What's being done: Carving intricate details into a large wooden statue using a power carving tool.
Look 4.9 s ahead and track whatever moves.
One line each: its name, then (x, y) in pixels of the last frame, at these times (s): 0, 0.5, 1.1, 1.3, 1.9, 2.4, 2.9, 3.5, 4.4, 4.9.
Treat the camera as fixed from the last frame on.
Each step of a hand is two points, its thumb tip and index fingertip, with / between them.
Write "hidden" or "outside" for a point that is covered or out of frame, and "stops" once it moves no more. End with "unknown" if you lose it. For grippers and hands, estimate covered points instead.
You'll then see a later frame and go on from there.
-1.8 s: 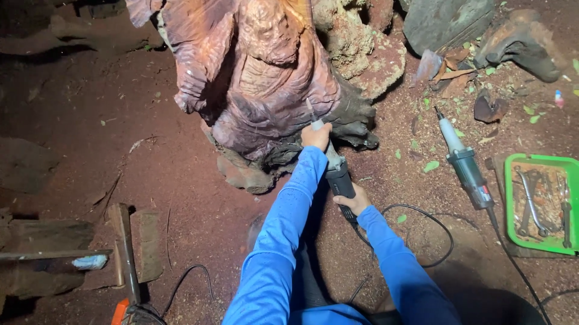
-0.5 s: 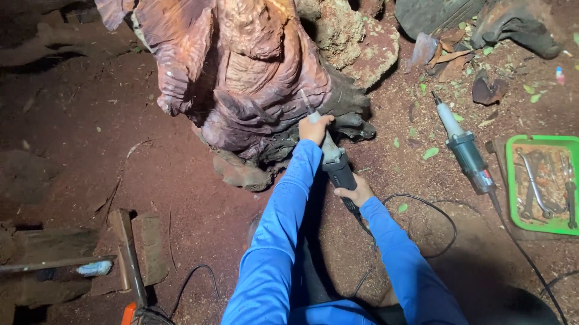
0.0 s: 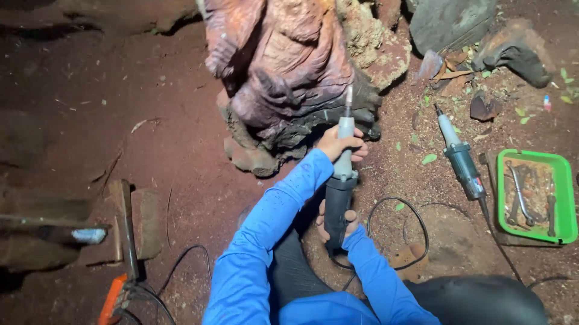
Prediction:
black and silver die grinder: (342, 179) (344, 192) (242, 189) (223, 197) (244, 188) (250, 186) (283, 183) (289, 122) (293, 124) (295, 125)
left hand: (364, 143)/(362, 136) (361, 151)/(359, 150) (217, 149)/(220, 146) (192, 161)/(191, 158) (217, 146)/(216, 141) (222, 143)/(222, 138) (289, 135)/(294, 128) (294, 68)/(289, 69) (305, 77)/(293, 77) (308, 86)/(295, 85)
right hand: (342, 211)/(315, 205) (340, 225)/(309, 217) (310, 241)/(289, 213) (300, 235)/(278, 215) (308, 229)/(298, 214) (323, 228)/(300, 211) (300, 247)/(288, 212) (300, 176)/(297, 176) (305, 178)/(301, 180) (308, 178)/(304, 180)

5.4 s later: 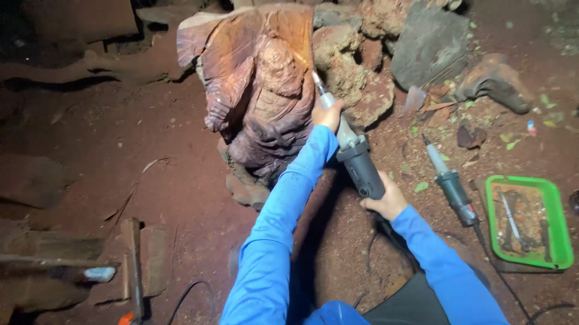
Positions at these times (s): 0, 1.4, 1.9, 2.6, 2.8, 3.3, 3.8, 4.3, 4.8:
black and silver die grinder: (352, 149) (348, 140) (350, 139) (353, 143) (353, 144) (353, 142) (349, 157) (328, 156) (321, 154)
left hand: (348, 100)/(329, 97) (336, 97)/(327, 95) (338, 94)/(325, 99) (342, 101)/(332, 98) (341, 101)/(331, 98) (342, 100)/(333, 102) (341, 114)/(334, 113) (307, 121)/(303, 125) (300, 116)/(297, 120)
right hand: (361, 201)/(369, 174) (361, 184)/(363, 163) (363, 182)/(364, 162) (368, 189)/(371, 166) (369, 191)/(374, 164) (368, 191)/(374, 163) (358, 200)/(367, 175) (350, 198)/(354, 166) (344, 201)/(349, 170)

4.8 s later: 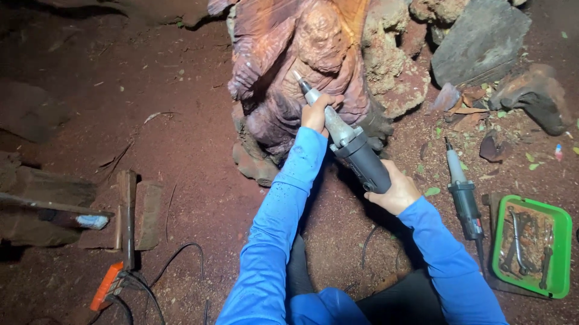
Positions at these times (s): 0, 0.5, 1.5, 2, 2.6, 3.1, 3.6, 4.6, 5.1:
black and silver die grinder: (349, 143) (356, 140) (363, 137) (361, 139) (349, 141) stops
left hand: (337, 97)/(330, 99) (337, 98)/(333, 103) (338, 102)/(327, 106) (349, 96)/(338, 98) (341, 99)/(337, 99) (344, 99)/(328, 104) (341, 98)/(328, 102) (338, 100)/(327, 102) (336, 102)/(324, 107)
right hand: (364, 196)/(375, 164) (380, 193)/(388, 158) (389, 181)/(389, 145) (375, 193)/(384, 156) (367, 189)/(370, 154) (363, 185)/(367, 152) (372, 183)/(375, 149) (358, 188)/(362, 157) (370, 185)/(370, 151)

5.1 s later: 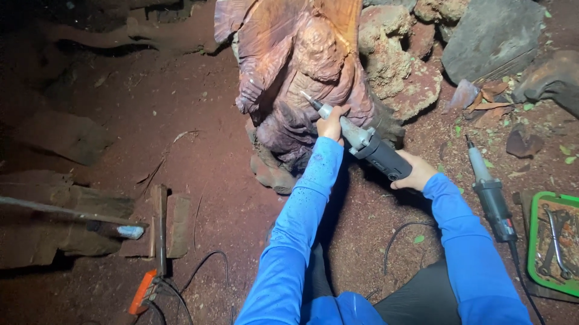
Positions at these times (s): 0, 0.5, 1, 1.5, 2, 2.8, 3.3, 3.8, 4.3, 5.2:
black and silver die grinder: (365, 144) (365, 141) (364, 141) (364, 142) (361, 146) (340, 155) (360, 151) (373, 144) (387, 145) (384, 140)
left hand: (348, 107)/(337, 113) (344, 105)/(335, 111) (342, 104)/(338, 107) (342, 104)/(334, 109) (336, 100)/(333, 105) (331, 100)/(330, 102) (340, 103)/(342, 98) (344, 99)/(345, 93) (359, 104)/(356, 98) (354, 99)/(353, 96)
right hand: (390, 187)/(388, 153) (391, 185)/(391, 150) (391, 187)/(391, 154) (389, 191)/(392, 155) (381, 200)/(391, 166) (354, 212)/(365, 162) (386, 209)/(386, 159) (413, 193)/(405, 148) (430, 185)/(421, 149) (430, 172)/(424, 146)

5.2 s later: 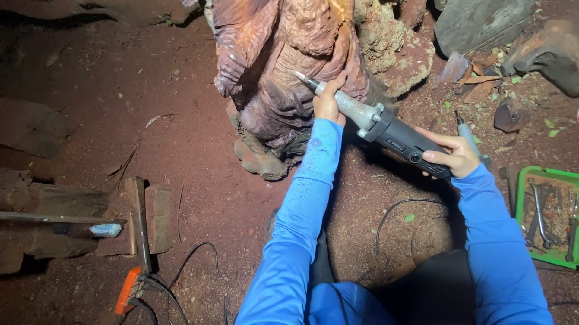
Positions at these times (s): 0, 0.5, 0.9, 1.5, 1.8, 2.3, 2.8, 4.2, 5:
black and silver die grinder: (376, 124) (380, 124) (380, 124) (372, 126) (372, 122) (370, 122) (364, 120) (313, 213) (279, 176)
left hand: (345, 79)/(342, 75) (345, 83)/(340, 75) (344, 82)/(341, 76) (345, 82)/(335, 88) (340, 81)/(333, 88) (334, 84)/(336, 83) (327, 80)/(322, 82) (323, 150)/(320, 157) (286, 117)/(296, 113)
right hand: (424, 156)/(417, 128) (425, 154)/(416, 128) (421, 152)/(413, 128) (413, 150)/(407, 128) (415, 151)/(406, 129) (417, 151)/(410, 127) (414, 152)/(409, 128) (325, 286)/(316, 247) (276, 240)/(274, 221)

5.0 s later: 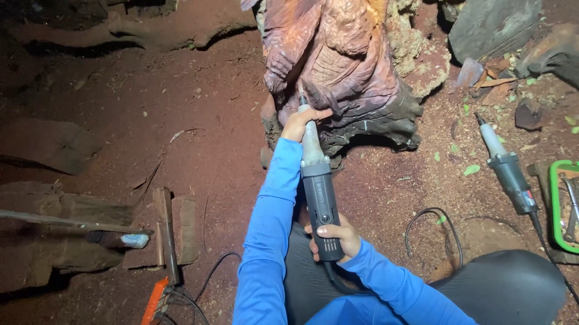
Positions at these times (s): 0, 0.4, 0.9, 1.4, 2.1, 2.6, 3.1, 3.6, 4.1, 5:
black and silver die grinder: (316, 169) (315, 170) (317, 174) (321, 169) (326, 169) (330, 173) (333, 174) (333, 175) (340, 175) (326, 171)
left hand: (321, 114)/(329, 110) (319, 117)/(329, 109) (319, 120)/(329, 110) (321, 107)/(321, 114) (322, 114)/(324, 111) (328, 117)/(330, 112) (329, 121)/(334, 116) (330, 121)/(336, 116) (332, 122)/(338, 114) (324, 118)/(325, 123)
right hand: (318, 231)/(311, 214) (316, 234)/(311, 219) (322, 237)/(316, 221) (326, 229)/(323, 220) (336, 228)/(331, 223) (344, 231)/(337, 221) (344, 231)/(339, 221) (343, 231)/(338, 220) (356, 229)/(349, 216) (330, 227)/(332, 217)

